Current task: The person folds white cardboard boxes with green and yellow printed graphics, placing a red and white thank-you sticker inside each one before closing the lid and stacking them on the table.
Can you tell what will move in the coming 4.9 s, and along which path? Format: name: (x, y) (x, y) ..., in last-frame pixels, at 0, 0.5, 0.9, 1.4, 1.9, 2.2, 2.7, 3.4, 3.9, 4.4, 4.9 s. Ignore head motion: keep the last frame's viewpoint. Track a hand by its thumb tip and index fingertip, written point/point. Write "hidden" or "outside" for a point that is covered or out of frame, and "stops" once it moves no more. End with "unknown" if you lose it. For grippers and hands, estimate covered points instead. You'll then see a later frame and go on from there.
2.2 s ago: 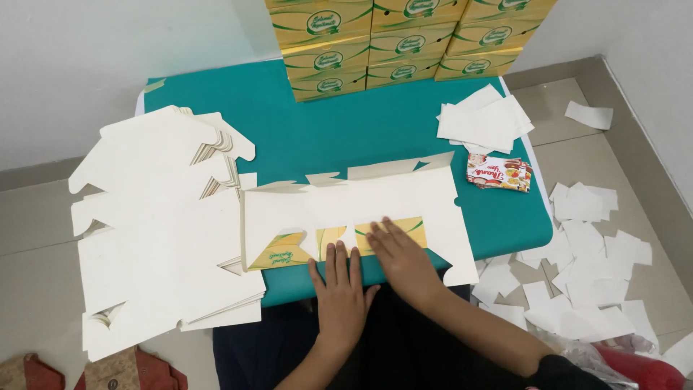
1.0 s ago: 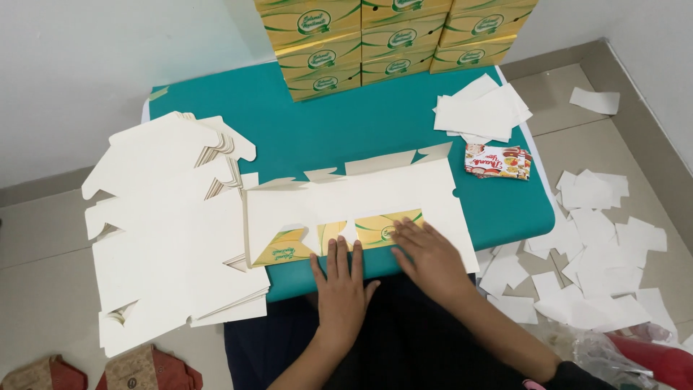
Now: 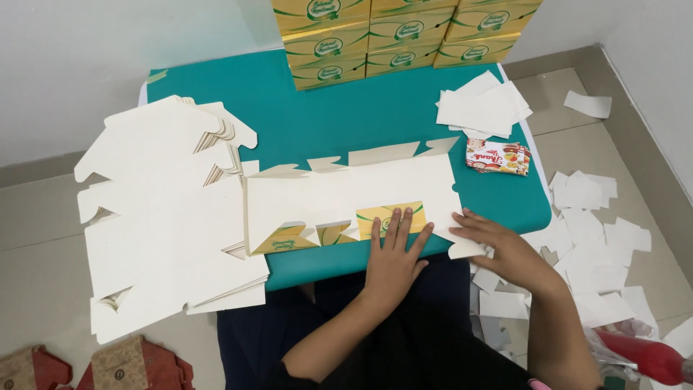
left hand: (425, 261)/(432, 222) (426, 259)/(436, 223) (431, 266)/(430, 220) (420, 196)/(390, 154) (421, 208)/(397, 169) (391, 230)/(398, 215) (390, 229)/(396, 214) (390, 228)/(393, 213) (340, 255)/(323, 236) (337, 242)/(334, 245) (359, 237)/(356, 238)
right hand: (471, 260)/(452, 232) (445, 222)/(468, 187) (453, 218)/(476, 181) (451, 225)/(467, 190) (431, 231)/(426, 204) (427, 223)/(419, 209) (414, 224)/(405, 214) (397, 227)/(399, 216) (395, 228)/(394, 216) stops

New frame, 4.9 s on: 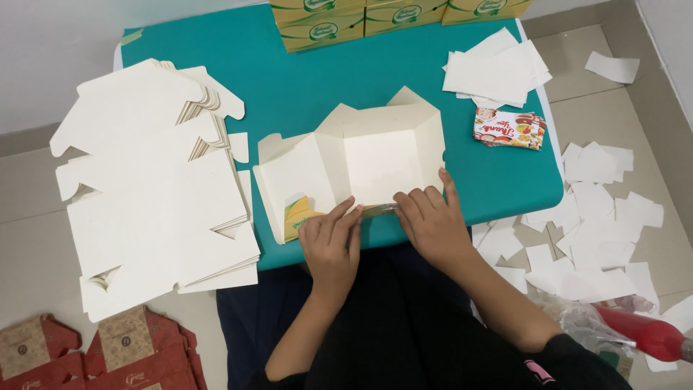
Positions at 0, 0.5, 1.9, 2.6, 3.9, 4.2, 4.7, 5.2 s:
yellow and green snack box with white inside: (352, 168) (352, 164) (348, 144) (346, 144) (374, 134) stops
left hand: (359, 216)/(356, 217) (362, 217)/(364, 217) (387, 236)/(347, 194) (368, 227)/(376, 197) (354, 205)/(348, 203) stops
right hand: (397, 204)/(396, 191) (399, 207)/(397, 196) (438, 168)/(444, 137) (407, 201)/(385, 183) (399, 199)/(393, 197) (392, 194)/(388, 191) (392, 193)/(390, 191) (379, 197)/(374, 194)

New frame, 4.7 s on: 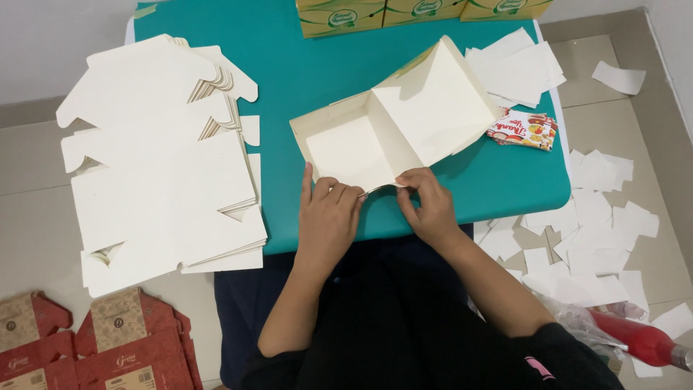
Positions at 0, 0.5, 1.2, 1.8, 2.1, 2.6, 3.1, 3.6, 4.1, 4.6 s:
left hand: (365, 194)/(359, 193) (363, 194)/(358, 194) (364, 196)/(361, 193) (342, 195)/(333, 200) (347, 199)/(340, 200) (353, 197)/(349, 196) (360, 200)/(357, 199) (360, 197)/(349, 180) (337, 229)/(317, 165) (398, 225)/(374, 175)
right hand: (401, 183)/(399, 181) (389, 186)/(384, 183) (376, 195)/(368, 189) (377, 191)/(368, 186) (377, 193)/(367, 187) (377, 194)/(367, 189) (373, 193)/(367, 188) (370, 199)/(362, 184) (448, 174)/(431, 144) (430, 184)/(427, 149)

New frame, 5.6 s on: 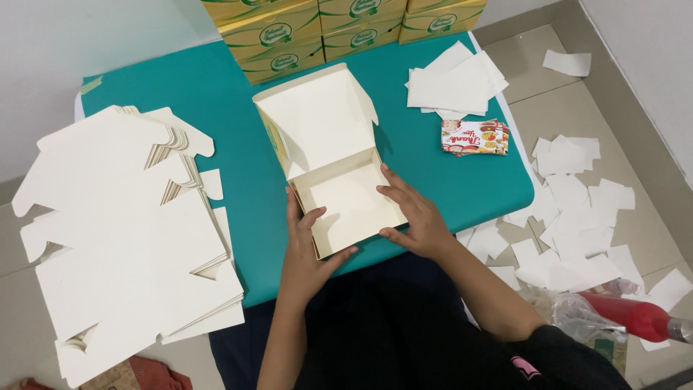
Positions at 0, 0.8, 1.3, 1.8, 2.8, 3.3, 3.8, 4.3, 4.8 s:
red and white thank-you sticker: (474, 136) (474, 136) (471, 130) (470, 130) (342, 228) (354, 221) stops
white paper sheet: (448, 90) (448, 90) (448, 90) (448, 90) (448, 90) (441, 81) (447, 78) (459, 71) (334, 202)
left hand: (358, 247)/(325, 208) (356, 244)/(324, 207) (357, 250)/(324, 210) (357, 250)/(320, 206) (296, 233)/(279, 189) (305, 229)/(279, 192) (301, 223)/(279, 189) (295, 228)/(281, 189) (296, 233)/(288, 193)
right hand: (377, 234)/(377, 188) (437, 173)/(442, 142) (475, 146)/(475, 133) (475, 142)/(478, 135) (349, 217)/(341, 204) (435, 114)/(439, 88) (449, 98)/(449, 103) (447, 99)/(452, 103) (362, 213)/(350, 193)

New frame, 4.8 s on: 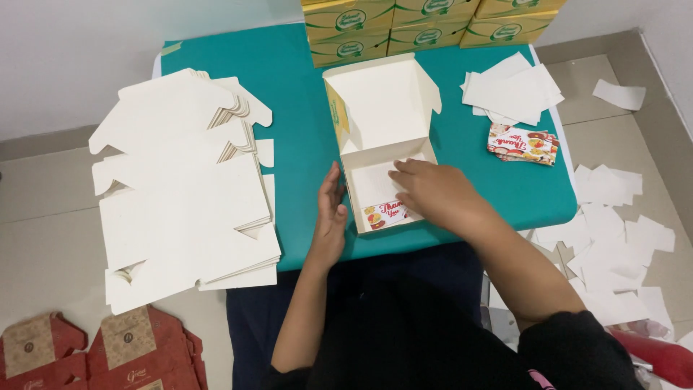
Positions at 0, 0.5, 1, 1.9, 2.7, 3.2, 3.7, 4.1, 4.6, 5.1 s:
yellow and green snack box with white inside: (382, 144) (395, 140) (376, 100) (376, 108) (375, 111) (372, 114) (366, 105) (365, 103) stops
white paper sheet: (377, 184) (372, 125) (372, 125) (372, 125) (372, 125) (372, 125) hidden hidden hidden hidden
left hand: (343, 202)/(338, 167) (337, 162)/(348, 148) (344, 89)/(317, 60) (344, 103)/(316, 70) (332, 108)/(317, 73) (329, 117)/(313, 68) (337, 122)/(320, 73) (319, 105)/(316, 71) (349, 127)/(330, 86) (352, 130)/(334, 93)
right hand: (405, 195)/(396, 177) (448, 79)/(421, 91) (421, 78)/(412, 39) (428, 88)/(416, 53) (415, 94)/(410, 46) (416, 98)/(409, 48) (401, 106)/(393, 63) (403, 88)/(393, 64) (389, 121)/(389, 64) (388, 121)/(382, 86)

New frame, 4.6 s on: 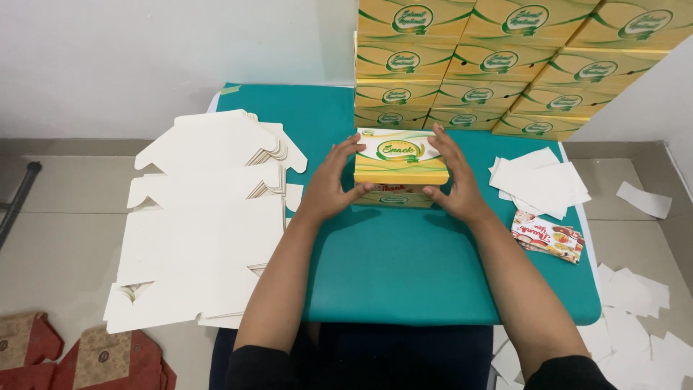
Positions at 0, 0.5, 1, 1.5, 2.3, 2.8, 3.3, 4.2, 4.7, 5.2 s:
yellow and green snack box with white inside: (400, 166) (402, 163) (402, 162) (401, 162) outside outside outside hidden hidden hidden
flat white cardboard box blank: (196, 217) (196, 217) (196, 217) (196, 217) (196, 217) (196, 217) (196, 217) (202, 193) (214, 207) (402, 221)
left hand: (380, 186)/(368, 145) (381, 188)/(370, 152) (372, 172)/(346, 128) (372, 177)/(347, 131) outside outside (343, 48)/outside (195, 284)/(183, 248) (161, 281)/(174, 258) (379, 285)/(383, 273)
right hand: (419, 187)/(426, 136) (416, 186)/(415, 153) (428, 162)/(440, 123) (423, 172)/(439, 124) outside outside outside (254, 258)/(257, 252) (263, 257)/(244, 249) (472, 291)/(469, 286)

